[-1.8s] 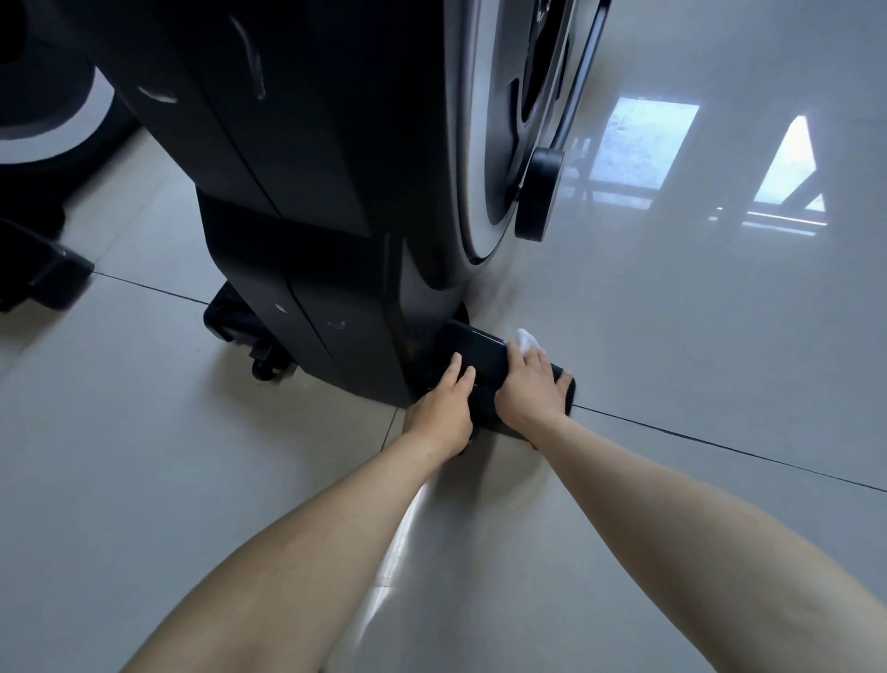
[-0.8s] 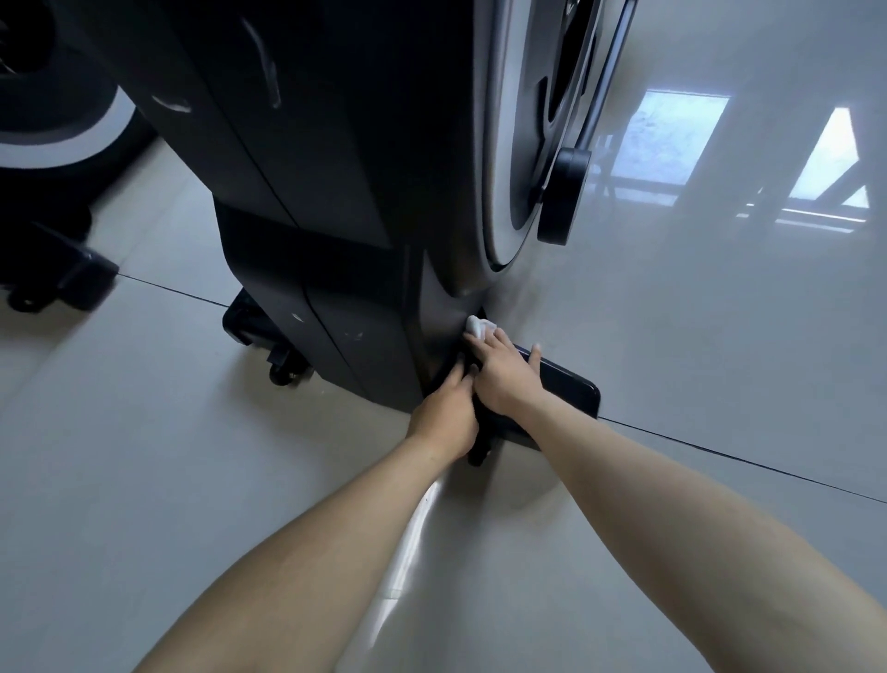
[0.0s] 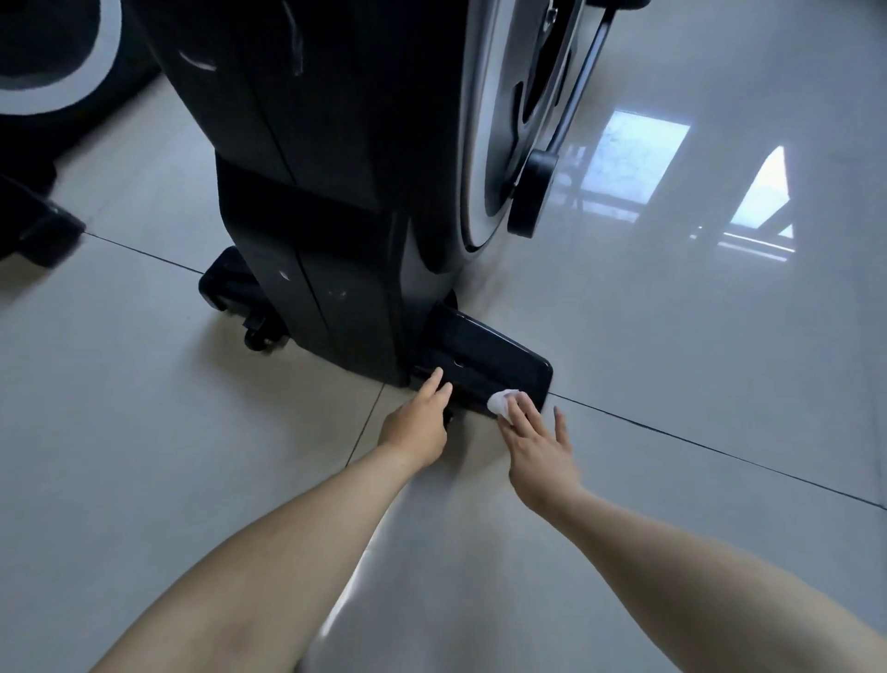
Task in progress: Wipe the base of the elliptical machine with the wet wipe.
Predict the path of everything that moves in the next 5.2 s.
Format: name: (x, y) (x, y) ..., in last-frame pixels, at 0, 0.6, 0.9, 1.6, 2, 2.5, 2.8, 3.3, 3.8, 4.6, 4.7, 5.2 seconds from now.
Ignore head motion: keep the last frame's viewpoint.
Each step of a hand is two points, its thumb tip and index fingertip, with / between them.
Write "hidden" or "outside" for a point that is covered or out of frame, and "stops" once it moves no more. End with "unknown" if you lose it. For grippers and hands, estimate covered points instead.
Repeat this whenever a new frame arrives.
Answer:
white wet wipe: (502, 402) (547, 391) (567, 376) (556, 389) (519, 406) (423, 381) (367, 356) (341, 304) (321, 278) (315, 311) (314, 314) (308, 308)
left hand: (426, 420)/(446, 380) (463, 419)/(490, 376) (475, 428)/(511, 380) (477, 426)/(514, 381) (451, 430)/(481, 398) (414, 380)/(415, 360) (364, 363)/(361, 348) (351, 303)/(347, 298) (294, 304)/(309, 293) (310, 321)/(319, 309) (307, 319)/(316, 308) (303, 328)/(320, 308)
right hand: (526, 450)/(504, 408) (524, 436)/(529, 396) (543, 400)/(543, 369) (533, 431)/(537, 378) (506, 423)/(497, 419) (434, 358)/(423, 356) (376, 342)/(370, 338) (357, 298)/(354, 297) (342, 295)/(329, 287) (327, 329)/(317, 302) (322, 333)/(317, 303) (305, 316)/(303, 295)

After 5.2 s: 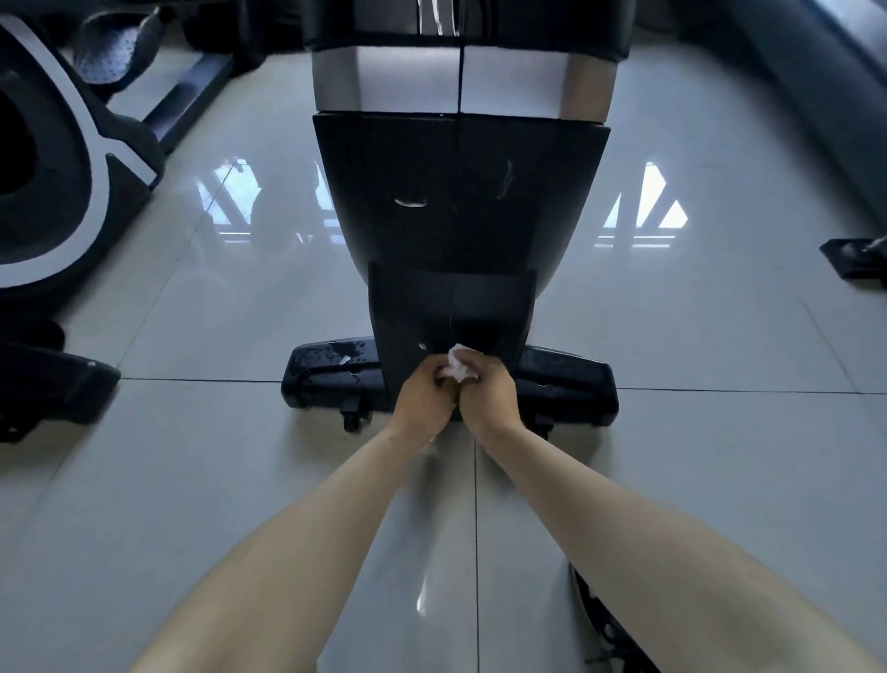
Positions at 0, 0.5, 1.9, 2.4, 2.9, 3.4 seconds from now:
white wet wipe: (457, 364) (463, 332) (466, 334) (506, 311) (506, 372) (485, 384)
white wet wipe: hidden hidden (504, 379) (515, 363) (521, 390) (503, 412)
left hand: (459, 380)/(463, 362) (444, 374)/(447, 353) (463, 339)/(455, 341) (503, 345)/(508, 310) (501, 381)/(511, 375) (487, 391)/(498, 389)
right hand: (459, 370)/(449, 355) (476, 355)/(460, 331) (522, 374)/(511, 351) (526, 334)/(517, 309) (532, 375)/(518, 342) (515, 406)/(512, 357)

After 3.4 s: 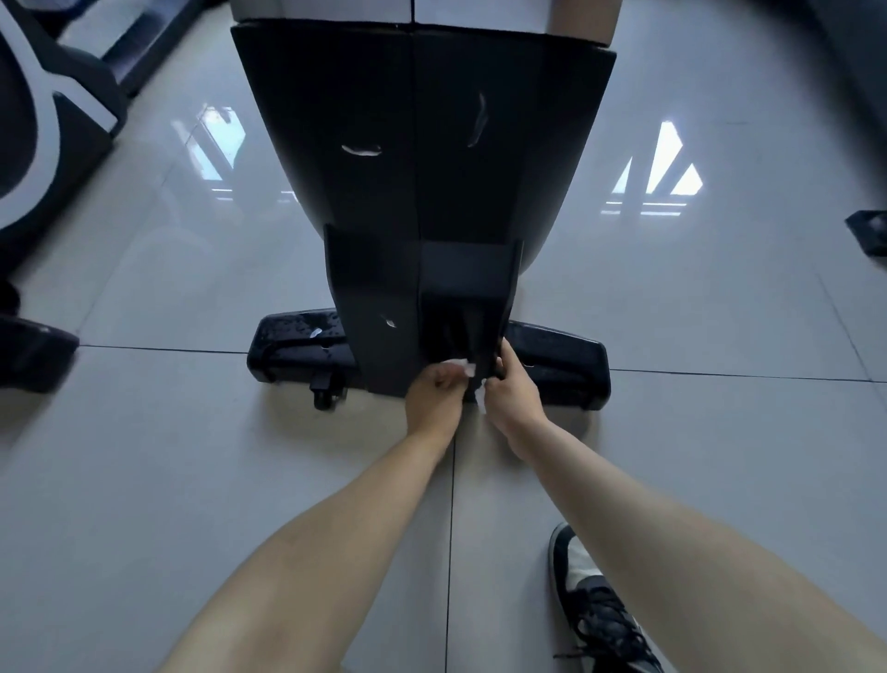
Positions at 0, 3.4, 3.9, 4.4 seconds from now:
white wet wipe: (462, 368) hidden hidden (363, 310)
white wet wipe: (481, 398) (425, 402) (425, 399) (442, 342)
right hand: (493, 392)/(494, 337) (431, 381)/(418, 372) (435, 372)/(422, 362) (456, 326)/(449, 317)

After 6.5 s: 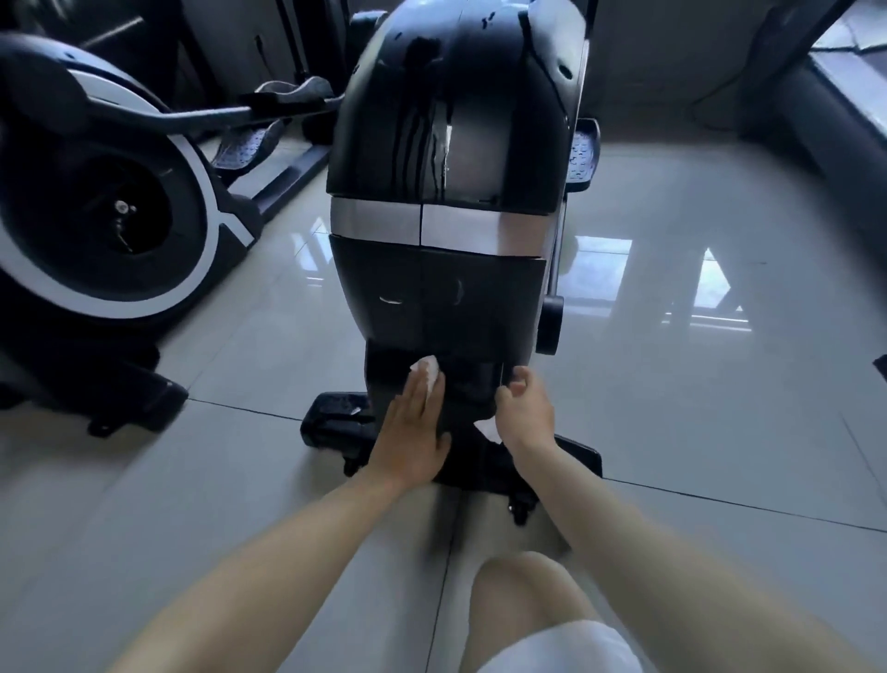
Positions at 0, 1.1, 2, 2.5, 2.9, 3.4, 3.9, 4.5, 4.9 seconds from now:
white wet wipe: (425, 369) (440, 319) (452, 251) (472, 281) (470, 312) (508, 304) (500, 332) (514, 306) (524, 263)
white wet wipe: (489, 429) (505, 351) hidden hidden (509, 346) (534, 349) (528, 361) (504, 371) (507, 314)
left hand: (445, 433)/(434, 371) (442, 324)/(438, 330) (453, 256)/(438, 266) (467, 287)/(456, 295) (467, 313)/(456, 324) (510, 306)/(497, 317) (498, 334)/(486, 346) (513, 309)/(503, 318) (471, 312)/(459, 304)
right hand: (508, 387)/(515, 368) (509, 277)/(551, 261) (505, 270)/(553, 254) (501, 276)/(549, 261) (511, 274)/(542, 266) (552, 279)/(535, 310) (544, 290)/(542, 281) (517, 308)/(529, 310) (546, 265)/(544, 262)

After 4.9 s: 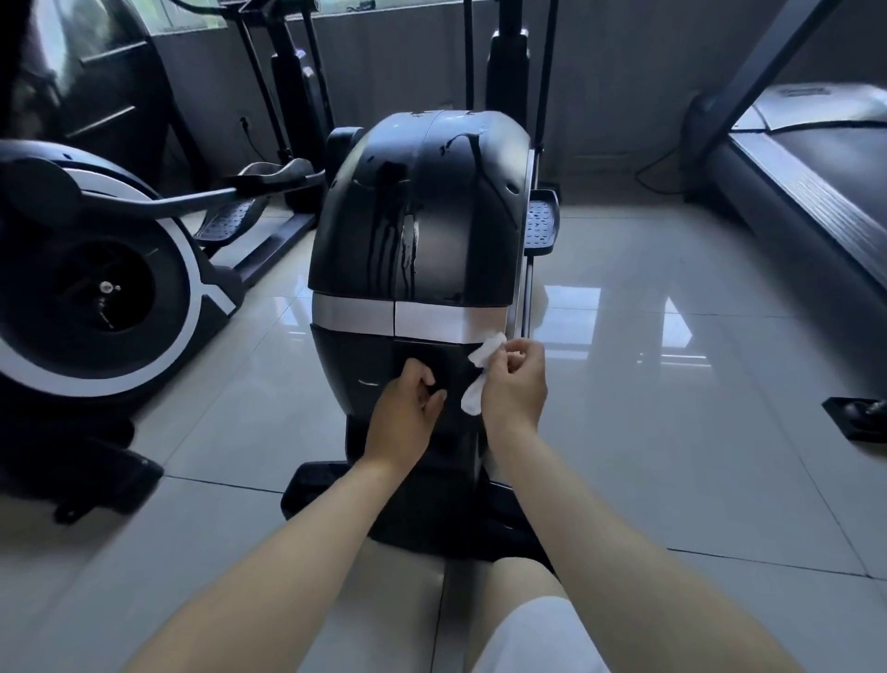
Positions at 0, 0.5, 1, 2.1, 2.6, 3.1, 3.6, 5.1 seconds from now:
white wet wipe: (486, 350) (474, 381) (382, 383) (370, 374) (371, 362) (379, 346) (323, 374) (336, 328)
white wet wipe: (474, 397) (458, 418) (390, 433) hidden (400, 422) (396, 412) (381, 422) (389, 425)
left hand: (442, 394)/(430, 389) (439, 398)/(435, 386) (386, 392)/(386, 386) (372, 373)/(369, 374) (375, 374)/(379, 375) (380, 368)/(387, 348) (328, 389)/(319, 364) (356, 357)/(325, 322)
right hand: (506, 352)/(504, 349) (486, 385)/(487, 377) (406, 394)/(399, 388) (389, 361)/(382, 339) (398, 360)/(386, 336) (400, 348)/(378, 338) (383, 363)/(359, 335) (384, 365)/(358, 336)

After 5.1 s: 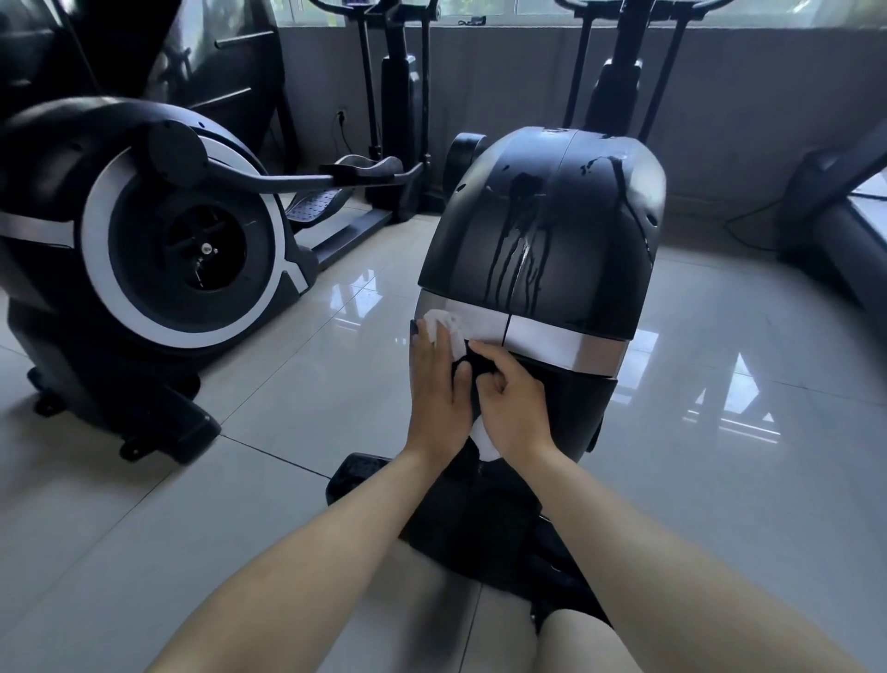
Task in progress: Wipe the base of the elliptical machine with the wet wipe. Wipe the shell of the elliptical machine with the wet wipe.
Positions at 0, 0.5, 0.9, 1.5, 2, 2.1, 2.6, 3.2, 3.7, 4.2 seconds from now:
white wet wipe: (443, 329) (471, 308) (458, 192) outside hidden hidden hidden (490, 187) stops
white wet wipe: (484, 438) (470, 392) (436, 273) outside (518, 151) (514, 164) (504, 212) (501, 234) (504, 210) (517, 198)
left hand: (458, 362)/(433, 321) (454, 343)/(462, 299) (429, 243)/(472, 188) outside (456, 120)/(479, 143) (460, 146)/(491, 159) (454, 206)/(502, 162) (460, 214)/(507, 166) (465, 221)/(514, 158) (464, 221)/(514, 159)
right hand: (487, 376)/(468, 341) (483, 312)/(477, 296) (467, 190)/(458, 198) outside (539, 150)/(556, 143) (535, 166)/(546, 158) (510, 206)/(538, 203) (496, 234)/(539, 228) (504, 213)/(519, 204) (511, 196)/(545, 193)

